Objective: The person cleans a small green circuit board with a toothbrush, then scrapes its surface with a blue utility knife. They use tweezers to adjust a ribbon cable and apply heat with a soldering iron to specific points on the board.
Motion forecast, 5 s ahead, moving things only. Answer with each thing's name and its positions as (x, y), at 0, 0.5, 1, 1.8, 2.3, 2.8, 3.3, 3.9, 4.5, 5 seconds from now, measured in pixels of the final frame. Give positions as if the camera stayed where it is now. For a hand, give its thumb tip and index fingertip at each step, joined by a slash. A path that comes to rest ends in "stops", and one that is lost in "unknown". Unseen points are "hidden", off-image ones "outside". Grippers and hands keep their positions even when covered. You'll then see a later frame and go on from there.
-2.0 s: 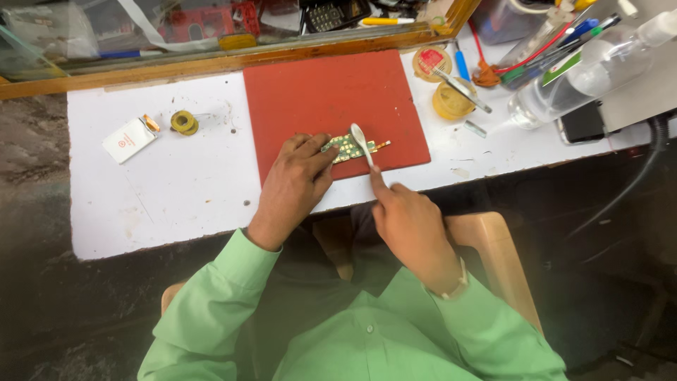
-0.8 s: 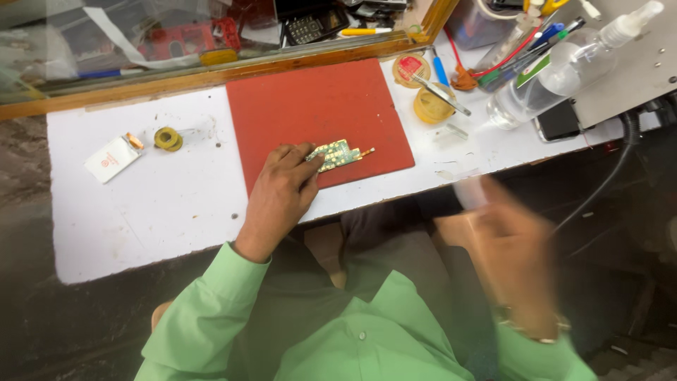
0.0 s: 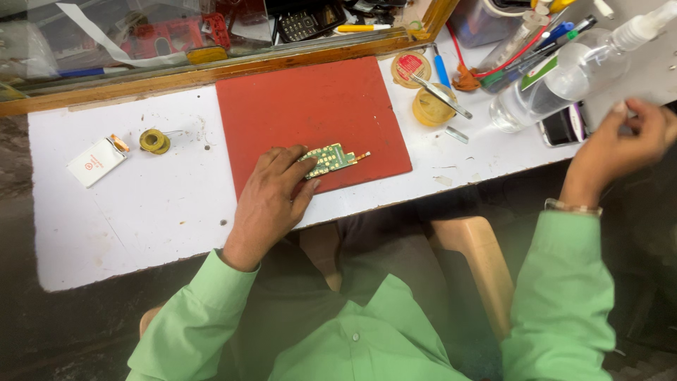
blue-handled metal scraper knife: (441, 70) (441, 70) (441, 70) (446, 62) (490, 84) (417, 154) (379, 168) (375, 170) (379, 173) (388, 182)
left hand: (316, 182)/(314, 159) (297, 168)/(284, 166) (322, 160)/(302, 173) (323, 176)/(320, 147) (324, 174)/(324, 145) (326, 176)/(328, 145) stops
right hand: (618, 107)/(630, 94) (491, 133)/(503, 136) (460, 157)/(468, 151) (438, 72)/(449, 59) (489, 96)/(496, 62) (409, 159)/(398, 149) (364, 166)/(364, 149) (362, 166)/(364, 153) (364, 169)/(364, 155) (366, 174)/(365, 162)

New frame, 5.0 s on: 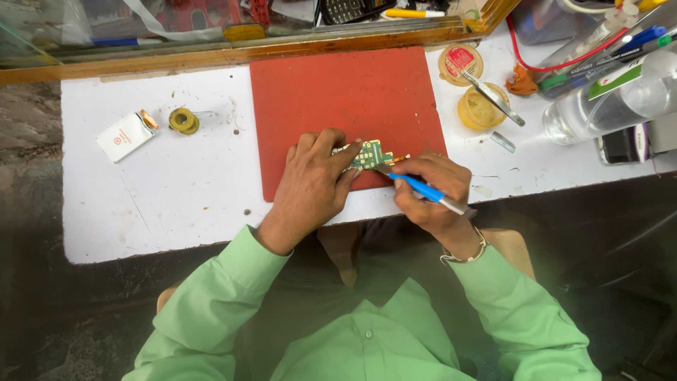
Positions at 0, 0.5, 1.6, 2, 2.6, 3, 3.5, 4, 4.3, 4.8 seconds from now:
small green circuit board: (363, 156) (362, 156) (363, 156) (364, 156) (359, 154) (344, 137) (383, 154) stops
blue-handled metal scraper knife: (422, 188) (416, 182) (423, 189) (441, 181) (445, 170) (395, 166) (434, 141) (408, 187) (398, 188) (407, 193)
left hand: (356, 172)/(360, 146) (356, 172)/(361, 145) (356, 172)/(361, 144) (356, 172)/(360, 144) (352, 169)/(354, 137) (340, 148)/(326, 145) (360, 169)/(358, 135) (355, 165)/(353, 152) stops
right hand: (398, 176)/(398, 163) (399, 172)/(399, 160) (400, 176)/(399, 164) (415, 166)/(414, 159) (425, 155)/(425, 144) (373, 163)/(376, 150) (406, 144)/(407, 131) (386, 176)/(388, 162) (382, 177)/(382, 164) (383, 177)/(384, 167)

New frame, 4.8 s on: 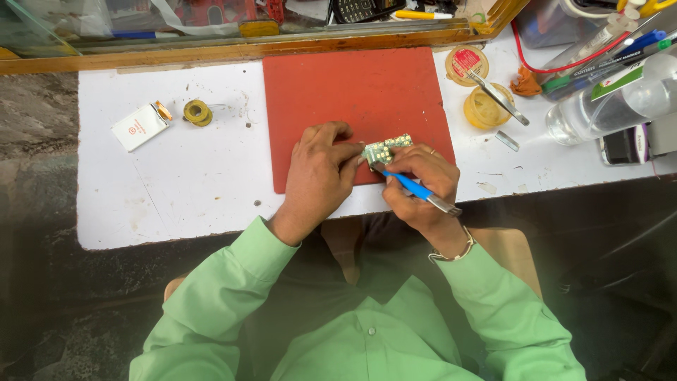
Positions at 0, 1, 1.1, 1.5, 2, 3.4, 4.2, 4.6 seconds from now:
small green circuit board: (387, 149) (385, 152) (384, 151) (388, 152) (392, 145) (391, 125) stops
blue-handled metal scraper knife: (414, 187) (414, 174) (411, 180) (438, 180) (455, 152) (418, 159) (414, 163) (419, 165)
left hand: (359, 157)/(360, 148) (359, 158)/(360, 148) (361, 156)/(361, 147) (359, 159)/(359, 150) (373, 125)/(370, 122) (397, 127)/(405, 117) (395, 129)/(408, 116) (394, 128)/(411, 118)
right hand: (389, 172)/(391, 162) (392, 165)/(394, 156) (392, 168)/(392, 159) (407, 161)/(407, 150) (417, 142)/(425, 134) (402, 143)/(409, 128) stops

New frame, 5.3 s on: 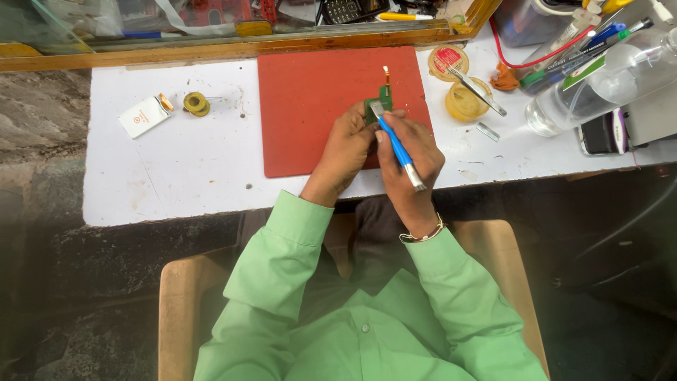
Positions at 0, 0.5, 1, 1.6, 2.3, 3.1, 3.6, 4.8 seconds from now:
blue-handled metal scraper knife: (397, 145) (401, 152) (396, 152) (400, 152) (404, 148) (409, 148) stops

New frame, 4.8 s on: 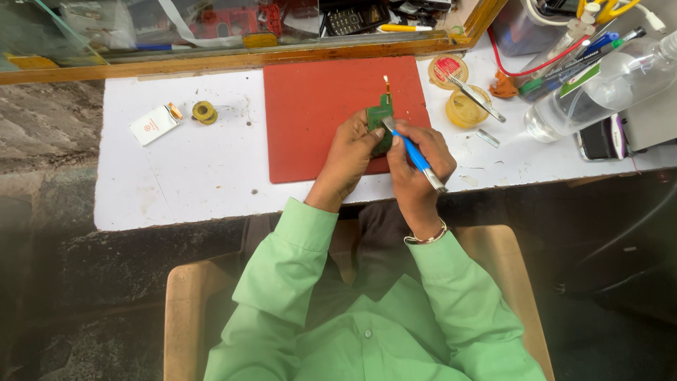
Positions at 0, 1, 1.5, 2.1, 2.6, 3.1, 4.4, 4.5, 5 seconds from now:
small green circuit board: (380, 125) (379, 126) (378, 126) (380, 125) (382, 117) (372, 109) (361, 119) (362, 119) (367, 119)
blue-handled metal scraper knife: (414, 153) (405, 152) (417, 158) (455, 138) (451, 137) (450, 134) (433, 147) (423, 154) (402, 172)
left hand: (382, 129)/(392, 116) (382, 131)/(391, 119) (383, 125)/(393, 119) (383, 123)/(387, 106) (374, 115)/(367, 104) (367, 110)/(369, 110) (350, 102)/(378, 94) (353, 103)/(376, 94) (360, 101)/(383, 102)
right hand: (396, 136)/(402, 123) (386, 138)/(391, 124) (397, 139)/(399, 130) (466, 126)/(437, 125) (455, 128)/(435, 116) (461, 127)/(430, 118) (416, 140)/(413, 124) (403, 147)/(407, 131) (384, 160)/(386, 145)

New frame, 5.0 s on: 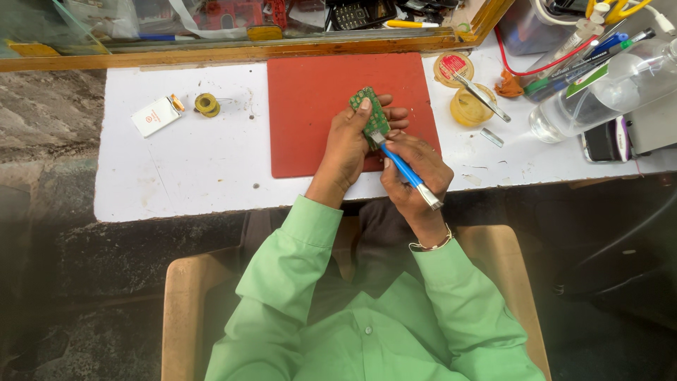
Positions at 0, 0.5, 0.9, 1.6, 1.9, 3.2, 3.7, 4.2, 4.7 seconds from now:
blue-handled metal scraper knife: (405, 169) (408, 171) (408, 170) (411, 172) (413, 171) (430, 158) (431, 155) (422, 160) (427, 159)
left hand: (364, 98)/(387, 99) (366, 98)/(387, 100) (367, 99)/(388, 101) (366, 100)/(388, 103) (367, 100)/(389, 104) (373, 102)/(394, 104) (383, 113)/(396, 105) (365, 101)/(388, 99) (370, 101)/(392, 102)
right hand: (387, 157)/(389, 142) (387, 158)/(392, 143) (390, 158)/(392, 143) (391, 157)/(393, 143) (393, 156)/(395, 143) (409, 145)/(412, 133) (412, 149)/(414, 134) (404, 151)/(407, 138) (409, 146)/(410, 137)

